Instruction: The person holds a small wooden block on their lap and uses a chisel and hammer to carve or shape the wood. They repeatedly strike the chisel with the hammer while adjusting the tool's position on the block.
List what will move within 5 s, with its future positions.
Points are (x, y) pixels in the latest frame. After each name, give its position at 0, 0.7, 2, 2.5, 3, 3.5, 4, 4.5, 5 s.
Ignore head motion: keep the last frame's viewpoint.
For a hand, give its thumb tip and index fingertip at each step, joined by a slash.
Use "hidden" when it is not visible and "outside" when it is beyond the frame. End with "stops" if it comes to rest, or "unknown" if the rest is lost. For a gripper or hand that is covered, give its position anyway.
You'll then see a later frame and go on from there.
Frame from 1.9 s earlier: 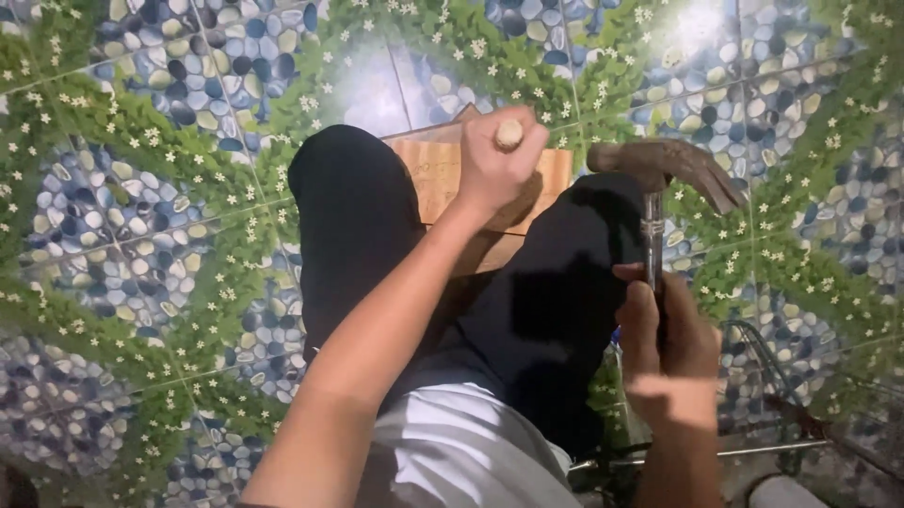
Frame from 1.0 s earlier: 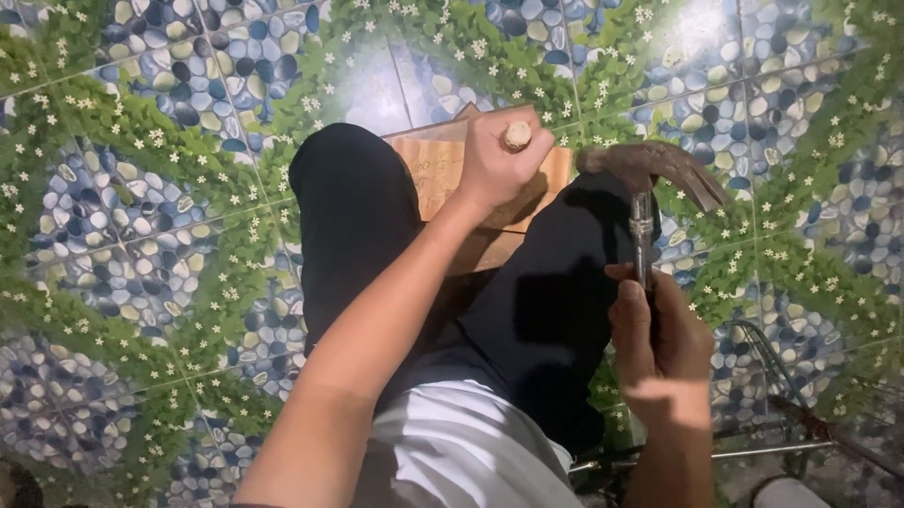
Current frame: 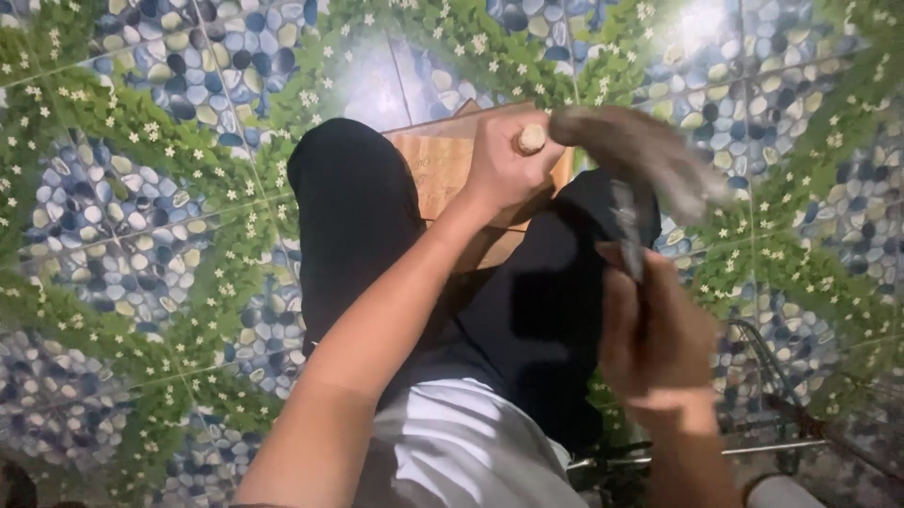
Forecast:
claw hammer with black grip: (630, 233) (676, 269) (657, 331) (658, 335) (651, 316) (650, 272) (656, 275) (645, 273) (643, 263)
wood-handled chisel: (525, 147) (544, 200) (541, 253) (538, 229) (530, 206) (440, 136) (434, 126) (435, 121) (474, 123)
left hand: (560, 133)/(524, 157) (576, 201)/(581, 204) (599, 282)/(568, 288) (599, 232)/(572, 252) (579, 200)/(545, 224) (469, 102)/(443, 147) (466, 95)/(457, 146) (467, 86)/(453, 135) (514, 99)/(487, 142)
right hand: (620, 283)/(608, 254) (658, 307)/(634, 292) (641, 366)/(612, 358) (639, 367)/(611, 358) (630, 352)/(604, 344) (627, 310)/(596, 304) (636, 313)/(608, 307) (625, 313)/(601, 306) (626, 303)/(604, 295)

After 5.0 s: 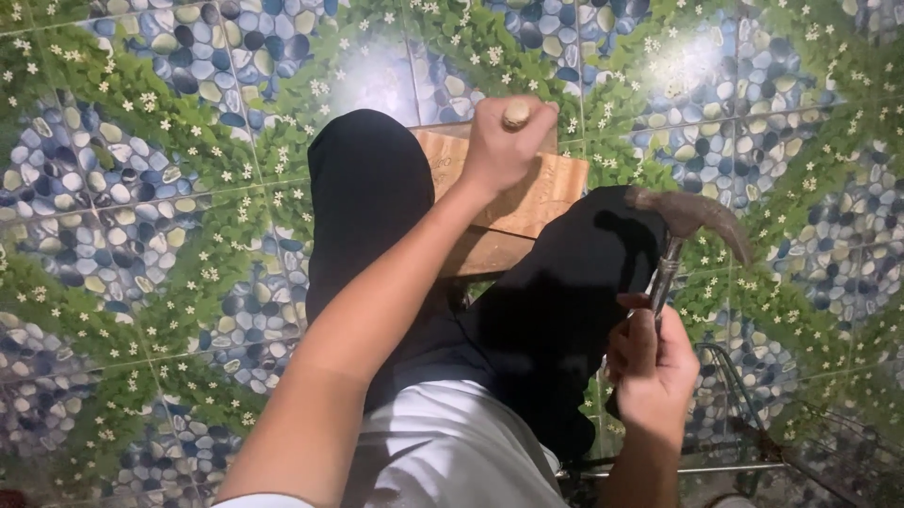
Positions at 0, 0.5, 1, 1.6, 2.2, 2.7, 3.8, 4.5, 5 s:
claw hammer with black grip: (662, 277) (678, 240) (604, 204) (655, 223) (686, 244) (682, 280) (658, 356) (625, 365) (647, 337)
wood-handled chisel: (511, 127) (517, 131) (528, 141) (541, 147) (537, 146) (549, 156) (558, 231) (551, 227) (547, 218)
left hand: (553, 109)/(522, 146) (558, 117)/(521, 150) (573, 139)/(540, 155) (581, 128)/(541, 162) (573, 126)/(541, 161) (591, 137)/(550, 172) (608, 249)/(581, 263) (594, 244)/(577, 263) (592, 211)/(554, 236)
right hand: (644, 314)/(620, 305) (660, 281)/(630, 271) (617, 246)/(591, 234) (645, 282)/(632, 277) (679, 289)/(636, 286) (674, 316)/(634, 319) (644, 380)/(613, 380) (617, 383)/(592, 398) (633, 357)/(601, 374)

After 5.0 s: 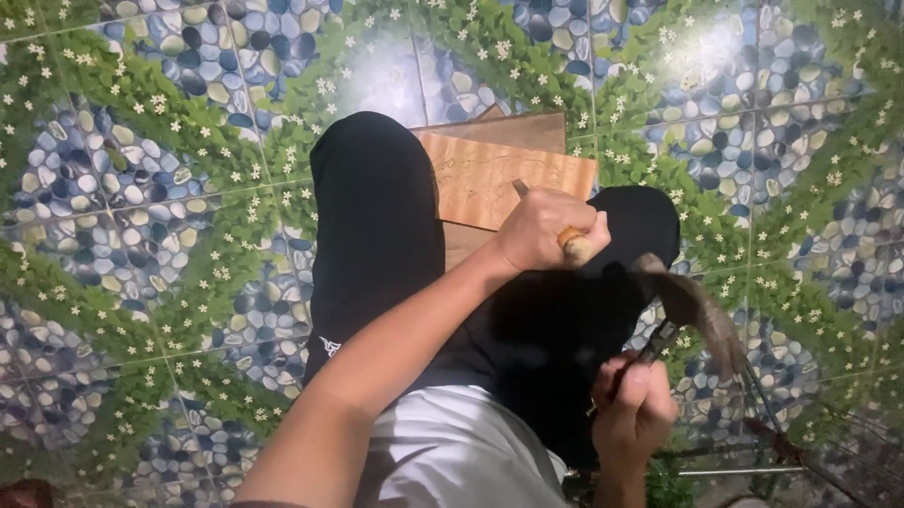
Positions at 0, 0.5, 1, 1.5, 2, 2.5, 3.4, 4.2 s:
claw hammer with black grip: (654, 346) (673, 290) (671, 215) (670, 214) (673, 209) (674, 151) (633, 1) (630, 6)
wood-handled chisel: (549, 223) (541, 111) (513, 87) (513, 99) (503, 92) (508, 96) (520, 96) (527, 100)
left hand: (597, 215)/(557, 241) (592, 88)/(567, 115) (558, 29)/(544, 59) (553, 38)/(531, 68) (538, 36)/(511, 60) (537, 40)/(524, 70) (558, 50)/(538, 76) (566, 53)/(548, 78)
right hand: (639, 366)/(606, 382) (652, 319)/(614, 329) (658, 240)/(619, 254) (660, 239)/(620, 246) (663, 238)/(622, 252) (668, 177)/(634, 201) (651, 20)/(645, 42) (662, 28)/(654, 34)

